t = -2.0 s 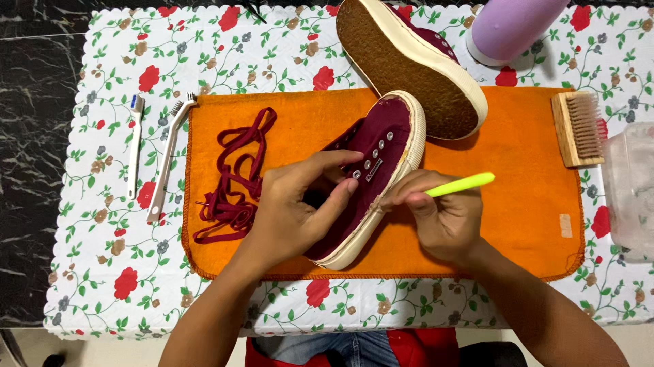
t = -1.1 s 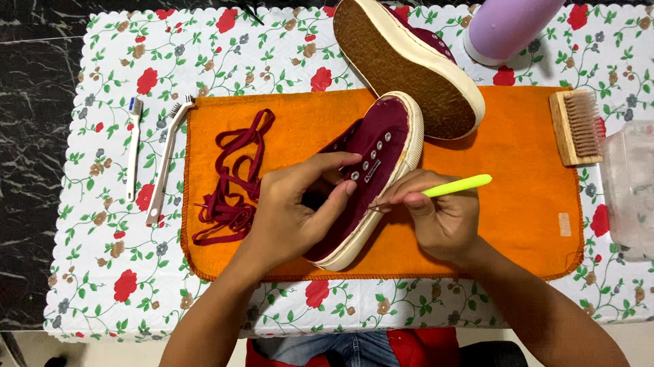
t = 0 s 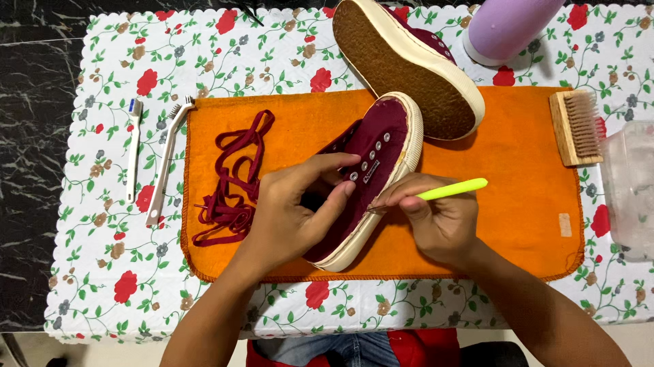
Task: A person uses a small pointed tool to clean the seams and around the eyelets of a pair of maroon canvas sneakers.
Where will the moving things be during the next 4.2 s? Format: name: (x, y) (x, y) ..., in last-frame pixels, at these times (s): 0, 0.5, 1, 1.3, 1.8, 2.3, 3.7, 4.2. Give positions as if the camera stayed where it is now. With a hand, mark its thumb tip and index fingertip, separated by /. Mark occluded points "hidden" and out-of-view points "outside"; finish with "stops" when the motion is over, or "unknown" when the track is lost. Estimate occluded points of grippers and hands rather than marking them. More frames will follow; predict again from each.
pointed tool with neon yellow handle: (428, 195) (429, 190) (430, 184) (436, 186) (440, 182) (438, 185) (450, 171) (429, 178)
maroon canvas sneaker: (364, 185) (364, 185) (366, 184) (366, 184) (363, 181) (363, 180) (365, 179) (336, 155)
left hand: (350, 185)/(359, 161) (350, 185)/(358, 162) (351, 186)/(358, 161) (353, 192)/(359, 154) (362, 199)/(365, 144) (352, 198)/(365, 146) (352, 198)/(367, 145) (356, 196)/(360, 145)
right hand: (405, 199)/(387, 208) (407, 196)/(390, 207) (405, 188)/(391, 202) (412, 187)/(397, 199) (419, 180)/(399, 192) (414, 180)/(395, 192) (426, 164)/(405, 178) (410, 182)/(390, 197)

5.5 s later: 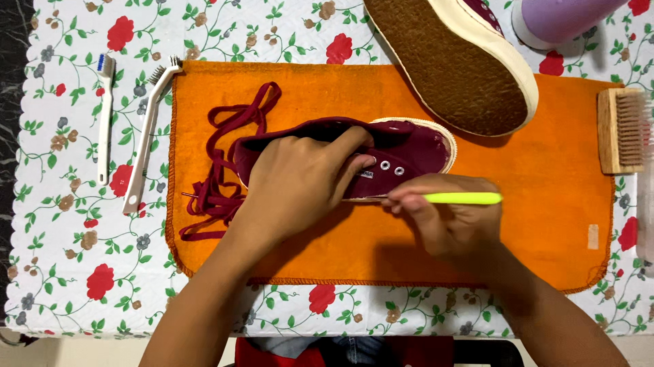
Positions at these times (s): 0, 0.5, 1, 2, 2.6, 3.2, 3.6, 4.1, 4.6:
pointed tool with neon yellow handle: (431, 198) (435, 189) (467, 179) (471, 153) (417, 124) (431, 134) (426, 134) (440, 122) (443, 122)
maroon canvas sneaker: (342, 160) (346, 163) (345, 164) (343, 160) (317, 129) (322, 120) stops
left hand: (369, 158)/(361, 144) (365, 159)/(363, 147) (363, 156)/(364, 146) (372, 151)/(374, 152) (345, 118)/(334, 113) (345, 112)/(338, 101) (346, 103)/(336, 92) (337, 97)/(336, 100) (337, 102)/(335, 101)
right hand: (402, 194)/(392, 199) (410, 182)/(400, 199) (455, 173)/(422, 187) (451, 147)/(420, 171) (393, 118)/(376, 140) (411, 124)/(387, 142) (405, 126)/(383, 144) (423, 112)/(401, 138) (428, 114)/(405, 144)

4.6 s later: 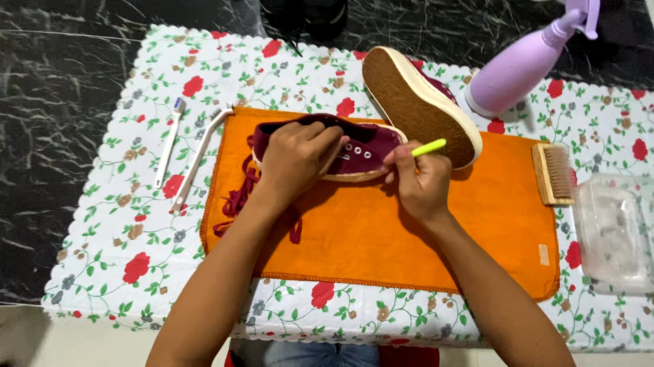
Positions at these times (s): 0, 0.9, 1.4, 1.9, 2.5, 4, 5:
pointed tool with neon yellow handle: (413, 153) (376, 166) (399, 151) (396, 155) (371, 165) (425, 149) (449, 144)
left hand: (341, 137)/(339, 137) (337, 136)/(338, 133) (338, 137)/(338, 131) (336, 138)/(337, 135) (334, 139)/(335, 138) (353, 153)/(338, 137) (347, 167)/(336, 152)
right hand: (402, 145)/(388, 169) (356, 160)/(350, 169) (383, 145)/(376, 166) (374, 148)/(362, 163) (351, 162)/(346, 172) (407, 141)/(397, 157) (431, 134)/(415, 158)

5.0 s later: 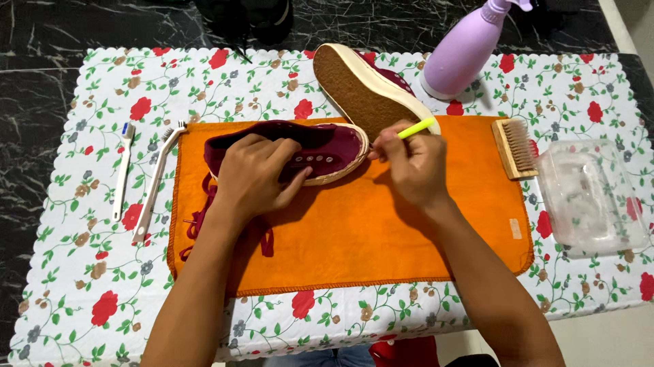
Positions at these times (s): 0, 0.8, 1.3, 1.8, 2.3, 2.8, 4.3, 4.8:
pointed tool with neon yellow handle: (403, 135) (355, 158) (382, 166) (419, 131) (355, 187) (370, 153) (377, 167) (401, 163)
maroon canvas sneaker: (288, 154) (275, 151) (284, 136) (283, 134) (284, 134) (273, 131) (248, 120) (248, 120)
maroon canvas sneaker: (376, 94) (376, 94) (376, 94) (372, 103) (335, 113) (330, 123) (334, 172) (335, 173)
left hand: (310, 171)/(295, 157) (262, 153)/(263, 156) (249, 133)/(246, 114) (258, 151)/(252, 103) (284, 160)/(248, 91) (250, 153)/(232, 96) (332, 172)/(335, 146) (331, 159)/(342, 143)
right hand: (384, 127)/(373, 152) (333, 171)/(341, 132) (359, 153)/(359, 147) (387, 131)/(414, 104) (331, 177)/(336, 156) (325, 188)/(367, 129) (355, 192)/(360, 165) (400, 153)/(373, 144)

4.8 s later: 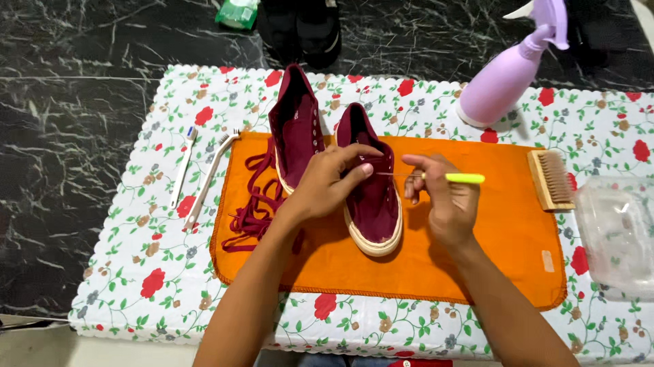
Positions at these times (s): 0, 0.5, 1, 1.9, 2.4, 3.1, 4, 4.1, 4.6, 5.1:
pointed tool with neon yellow handle: (434, 176) (418, 180) (412, 180) (414, 172) (412, 173) (411, 174) (419, 166) (416, 173) (416, 173) (422, 169)
left hand: (369, 167)/(380, 153) (355, 160)/(372, 151) (352, 157)/(376, 146) (351, 155)/(371, 145) (351, 155)/(372, 144) (351, 156)/(371, 144) (353, 156)/(368, 134) stops
right hand: (434, 166)/(409, 157) (413, 171)/(402, 178) (409, 174)/(398, 182) (412, 165)/(398, 170) (409, 169)/(397, 174) (403, 171)/(390, 173) (419, 160)/(405, 163) (413, 165)/(401, 174) (413, 166)/(401, 175) (423, 158)/(406, 168)

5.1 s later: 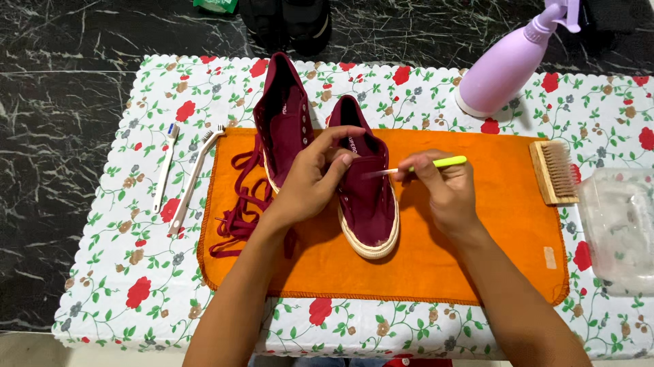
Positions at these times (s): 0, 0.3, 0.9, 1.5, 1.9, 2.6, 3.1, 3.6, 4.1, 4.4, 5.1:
pointed tool with neon yellow handle: (419, 167) (421, 164) (418, 170) (426, 165) (426, 164) (429, 163) (431, 164) (427, 164) (432, 159) stops
left hand: (346, 158)/(361, 131) (346, 159)/(362, 133) (346, 158)/(364, 135) (345, 158)/(362, 134) (357, 171)/(370, 141) (345, 176)/(365, 120) (346, 178)/(363, 119) (343, 175)/(362, 123) (344, 176)/(366, 124) (346, 176)/(367, 123) (343, 178)/(361, 122)
right hand: (420, 156)/(402, 166) (421, 154)/(404, 164) (417, 158)/(400, 171) (423, 156)/(407, 165) (427, 154)/(408, 163) (433, 152)/(411, 164) (431, 154)/(413, 165) (427, 156)/(410, 166) (439, 148)/(420, 160) (441, 146)/(422, 163) (444, 147)/(420, 164)

